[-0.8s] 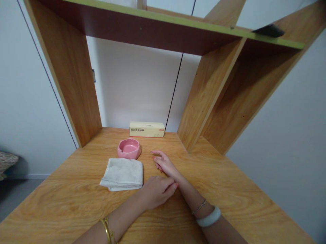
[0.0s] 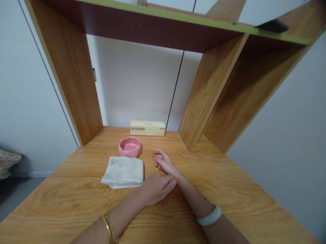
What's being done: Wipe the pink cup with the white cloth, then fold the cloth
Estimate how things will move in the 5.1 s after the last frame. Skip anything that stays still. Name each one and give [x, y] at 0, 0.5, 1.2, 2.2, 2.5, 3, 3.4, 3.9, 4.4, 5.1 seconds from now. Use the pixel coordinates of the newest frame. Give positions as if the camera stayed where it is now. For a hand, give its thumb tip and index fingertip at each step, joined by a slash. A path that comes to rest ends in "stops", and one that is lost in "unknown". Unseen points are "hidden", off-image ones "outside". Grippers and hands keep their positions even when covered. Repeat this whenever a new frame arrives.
pink cup: [130, 147] [130, 147] [130, 147] [130, 147] [130, 149] [128, 148] [144, 152] [145, 155] [150, 151] [150, 152]
white cloth: [124, 172] [124, 172] [124, 172] [146, 168] [169, 162] [166, 161] [160, 156] [158, 158] [160, 160] [161, 159]
left hand: [175, 182]/[171, 190] [175, 182]/[171, 190] [175, 182]/[171, 190] [129, 133]/[134, 141] [121, 141]/[116, 144] [124, 146]/[119, 145] [138, 152]/[133, 145] [143, 154]/[137, 139] [152, 159]/[145, 144] [154, 162]/[144, 141]
right hand: [154, 158]/[152, 152] [153, 158]/[151, 152] [153, 159]/[151, 153] [160, 162]/[157, 152] [167, 151]/[170, 151] [163, 148]/[164, 151] [160, 144]/[158, 144] [151, 155]/[158, 142] [156, 152]/[163, 142] [160, 149]/[166, 140]

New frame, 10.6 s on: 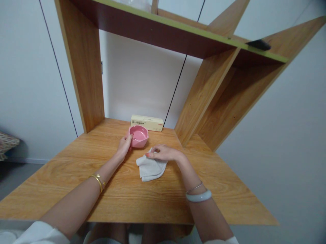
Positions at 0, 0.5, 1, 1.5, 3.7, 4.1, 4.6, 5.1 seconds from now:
pink cup: [139, 136] [154, 137] [171, 144] stops
white cloth: [151, 167] [151, 165] [151, 165] [151, 165] [191, 173] [184, 169] [175, 169] [172, 168]
left hand: [133, 134]/[133, 141] [144, 138]/[145, 141] [147, 143]/[143, 155] [144, 143]/[141, 155] [145, 146]/[141, 157] stops
right hand: [146, 153]/[150, 154] [163, 136]/[161, 138] [179, 143]/[178, 145] [164, 175]/[154, 161] [211, 174]/[212, 174] [194, 152]/[192, 140] [174, 152]/[173, 148] [176, 176]/[176, 161]

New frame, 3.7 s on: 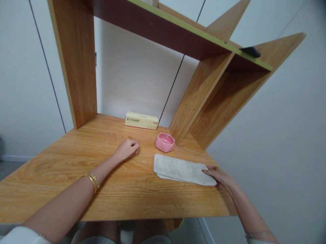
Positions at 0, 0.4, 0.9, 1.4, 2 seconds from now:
white cloth: [183, 170] [177, 167] [169, 167] stops
right hand: [201, 171]/[202, 171] [187, 150]/[186, 138] [169, 150]/[167, 146] [169, 173]/[169, 159] [172, 164]/[168, 158]

